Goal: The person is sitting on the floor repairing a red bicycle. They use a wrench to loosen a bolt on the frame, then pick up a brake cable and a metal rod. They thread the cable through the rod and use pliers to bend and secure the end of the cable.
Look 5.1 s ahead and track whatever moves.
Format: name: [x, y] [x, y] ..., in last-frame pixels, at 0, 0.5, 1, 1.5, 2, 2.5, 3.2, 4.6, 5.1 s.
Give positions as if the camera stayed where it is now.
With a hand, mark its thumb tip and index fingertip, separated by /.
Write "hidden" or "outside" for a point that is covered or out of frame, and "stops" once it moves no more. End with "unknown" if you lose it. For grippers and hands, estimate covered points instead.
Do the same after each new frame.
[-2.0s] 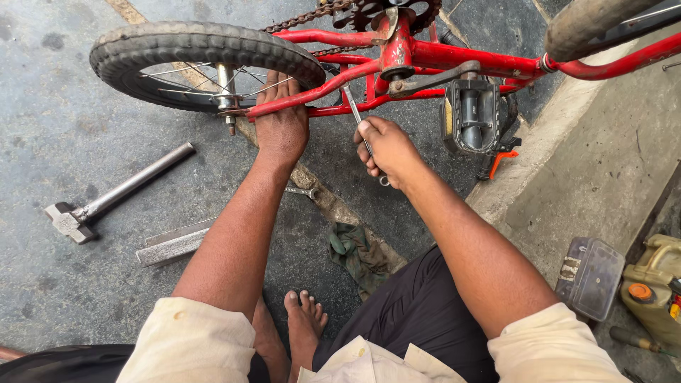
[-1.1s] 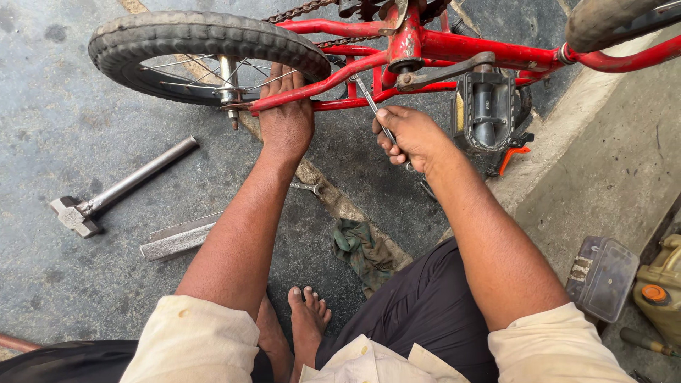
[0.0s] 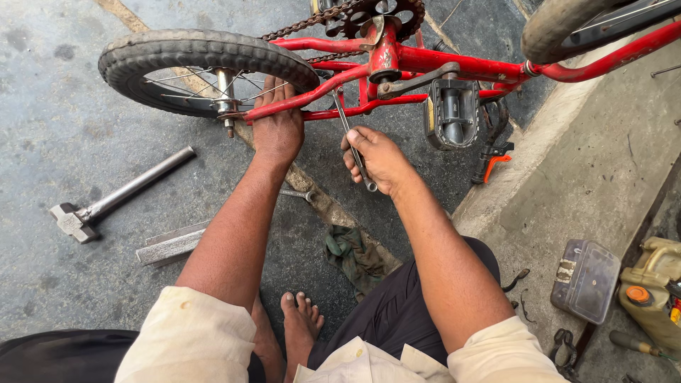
silver offset ring wrench: [352, 141] [359, 199] [356, 203] [353, 204] [352, 197] [351, 199] [372, 183] [384, 198] [384, 198]
left hand: [293, 105]/[287, 74] [290, 114]/[285, 81] [288, 119]/[287, 115] [284, 111]/[287, 108] [282, 114]/[287, 111] [281, 110]/[289, 108] [296, 183]/[293, 175] outside/[528, 376] [439, 238]/[436, 211]
right hand: [351, 131]/[345, 147] [367, 204]/[373, 210] [363, 211]/[363, 208] [361, 209]/[362, 204] [360, 207]/[361, 205] [360, 209]/[361, 204] [374, 206]/[376, 195] [540, 344]/[541, 340] [494, 378]/[500, 374]

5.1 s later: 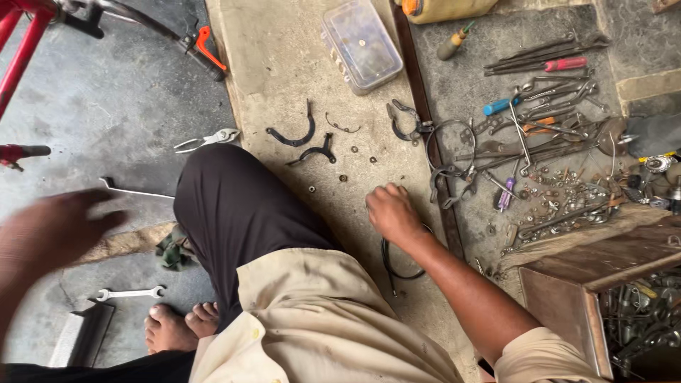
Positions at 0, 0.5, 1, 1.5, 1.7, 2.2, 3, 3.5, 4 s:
long metal pivot bolt: [346, 202] [319, 198] [301, 214] [266, 221] [271, 223] [239, 236] hidden hidden hidden
black C-shaped brake arm: [297, 141] [297, 141] [297, 141] [297, 141] [297, 141] [297, 141] [279, 148] [249, 154] [205, 174]
black Y-shaped brake arm: [320, 151] [320, 151] [320, 151] [320, 151] [310, 161] [345, 173] hidden hidden hidden
left hand: [141, 205]/[126, 182] [297, 207]/[296, 191] [290, 221]/[291, 225] [270, 227]/[275, 217] [270, 230]/[272, 217] [230, 206]/[234, 208] [227, 212]/[241, 206] [246, 215]/[230, 176] [251, 214]/[243, 196]
right hand: [372, 210]/[373, 202] [310, 202]/[308, 186] [306, 221]/[305, 214] [350, 179]/[348, 167] [322, 168]/[318, 148] [358, 171]/[350, 170] [302, 151]/[302, 144] [287, 155]/[290, 151] [256, 176]/[265, 169]

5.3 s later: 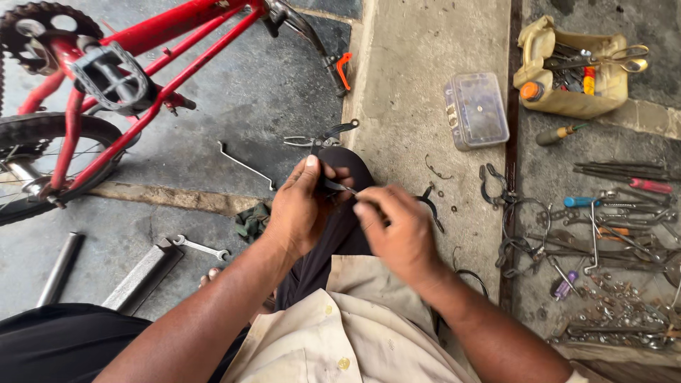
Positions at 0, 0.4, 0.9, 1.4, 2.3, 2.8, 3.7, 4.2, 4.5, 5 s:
long metal pivot bolt: [340, 188] [338, 189] [397, 175] [383, 180] [365, 199] [355, 198] [337, 195] [332, 222] [329, 224] [328, 228]
black C-shaped brake arm: [326, 149] [319, 147] [353, 181] [357, 200] [329, 155] [325, 156] [360, 206] [355, 235] [346, 237] [345, 245]
small metal washer: [453, 209] [453, 209] [453, 209] [453, 209] [453, 209] [453, 209] [453, 209] [444, 205] [439, 203] [384, 194]
left hand: [310, 157]/[327, 172] [306, 162]/[325, 177] [342, 183]/[356, 173] [353, 195]/[367, 192] [331, 165]/[341, 161] [331, 169]/[337, 159] [339, 222]/[329, 218] [329, 257]/[322, 246] stops
right hand: [362, 206]/[365, 196] [350, 210]/[363, 184] [392, 192]/[409, 151] [390, 182]/[402, 170] [385, 195]/[373, 187] [374, 206]/[364, 190] [462, 210]/[458, 202] [449, 208]/[453, 205] [436, 209]/[437, 206] [409, 195]/[403, 184]

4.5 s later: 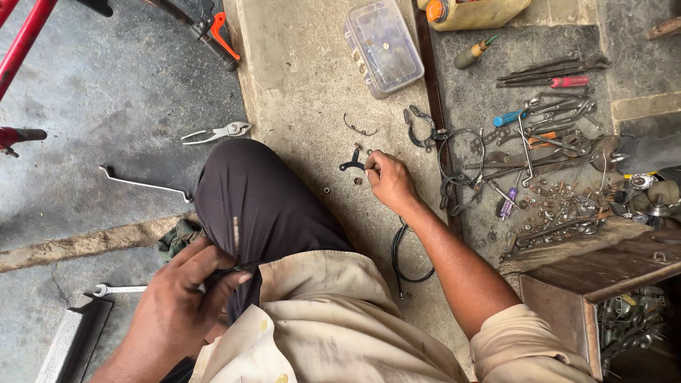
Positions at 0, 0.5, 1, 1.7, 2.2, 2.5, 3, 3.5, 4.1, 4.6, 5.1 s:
long metal pivot bolt: [236, 238] [237, 242] [238, 241] [256, 249] [256, 253] [251, 251] [259, 253] [259, 253] [258, 251] [262, 235] [252, 236]
black C-shaped brake arm: [236, 269] [235, 276] [241, 271] [257, 275] [258, 278] [256, 276] [263, 276] [264, 277] [262, 275] [259, 265] [249, 265]
small metal washer: [369, 152] [369, 152] [369, 152] [369, 152] [369, 152] [369, 152] [369, 152] [369, 152] [328, 170] [278, 191] [257, 207]
small metal washer: [368, 167] [309, 171] stops
left hand: [241, 278]/[230, 268] [244, 280]/[233, 268] [240, 284]/[234, 271] [252, 290]/[247, 278] [251, 292]/[249, 276] [247, 288]/[246, 272] [255, 287]/[248, 271] [253, 286]/[247, 272] [255, 286]/[247, 270] [254, 277]/[249, 262] [249, 275]/[243, 259]
right hand: [370, 171]/[370, 168] [339, 163]/[330, 154] [420, 151]/[425, 148] [402, 150]/[406, 142] [326, 149]/[324, 147] [375, 134]/[368, 129] [371, 158]/[372, 155] [354, 149]/[351, 145] [323, 150]/[327, 145] [287, 178]/[283, 174] [273, 206]/[271, 202]

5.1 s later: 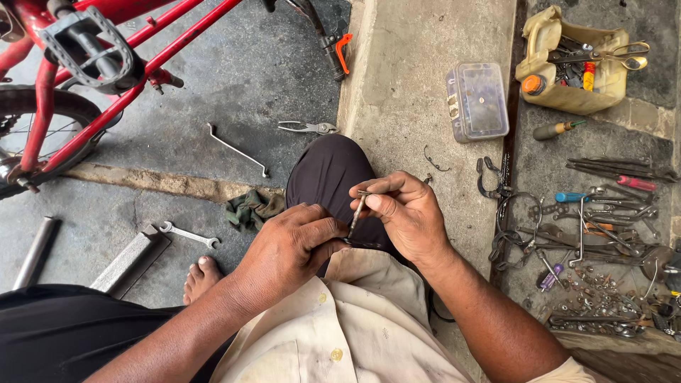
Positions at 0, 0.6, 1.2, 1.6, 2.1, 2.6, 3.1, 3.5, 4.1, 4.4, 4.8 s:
long metal pivot bolt: [356, 216] [356, 208] [350, 198] [349, 195] [346, 213] [363, 215] [350, 197] [340, 193] [346, 194] [347, 201] [348, 216]
black C-shaped brake arm: [347, 240] [345, 232] [345, 229] [345, 228] [352, 244] [361, 247] [350, 230] [343, 217] [341, 232] [349, 237] [351, 249]
black Y-shaped brake arm: [425, 188] [425, 188] [425, 188] [425, 188] [420, 185] [409, 172] [375, 184] [357, 219] [363, 230] [365, 240] [365, 252]
small metal washer: [364, 193] [354, 211] [349, 218] hidden hidden hidden hidden hidden hidden hidden hidden
left hand: [344, 248]/[343, 233] [346, 241]/[340, 224] [343, 239]/[340, 222] [341, 236]/[346, 219] [333, 246]/[343, 237] [349, 253]/[357, 243] [343, 234]/[345, 223] [335, 223]/[329, 202] [339, 236]/[340, 221] [335, 244]/[346, 227] [335, 256]/[352, 242]
right hand: [373, 197]/[372, 193] [366, 216]/[369, 208] [361, 232]/[362, 221] [360, 231]/[361, 220] [431, 194]/[438, 191] [416, 187]/[414, 164] [387, 202]/[378, 185] [376, 228]/[365, 212] [383, 249]/[366, 224] [366, 248]/[360, 233] [436, 181]/[431, 175]

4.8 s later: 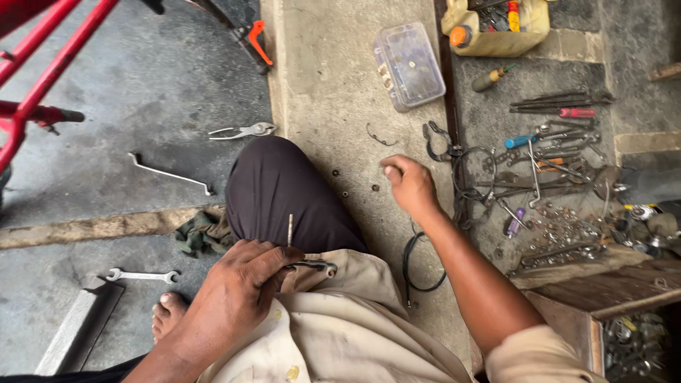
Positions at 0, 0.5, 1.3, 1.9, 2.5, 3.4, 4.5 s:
long metal pivot bolt: [291, 231] [293, 235] [250, 225] [297, 234] [320, 252] [311, 255] [317, 263]
black C-shaped brake arm: [300, 265] [302, 271] [260, 261] [311, 268] [342, 288] [331, 290] [331, 296]
black Y-shaped brake arm: [316, 264] [320, 269] [290, 261] [331, 266] [351, 297] [345, 295] [341, 302]
thick metal spacer nut: hidden hidden hidden hidden [357, 192] [319, 234] [325, 254]
left hand: [284, 276]/[299, 258] [278, 283]/[295, 262] [255, 252]/[274, 243] [288, 282]/[306, 256] [297, 313]/[329, 274] [299, 303]/[324, 274] [303, 303]/[327, 282]
right hand: [386, 167]/[381, 161] [372, 192]/[371, 184] [490, 276]/[485, 284] [494, 282]/[499, 278] [367, 195]/[357, 183] [331, 232]/[310, 212] [331, 262]/[320, 250]

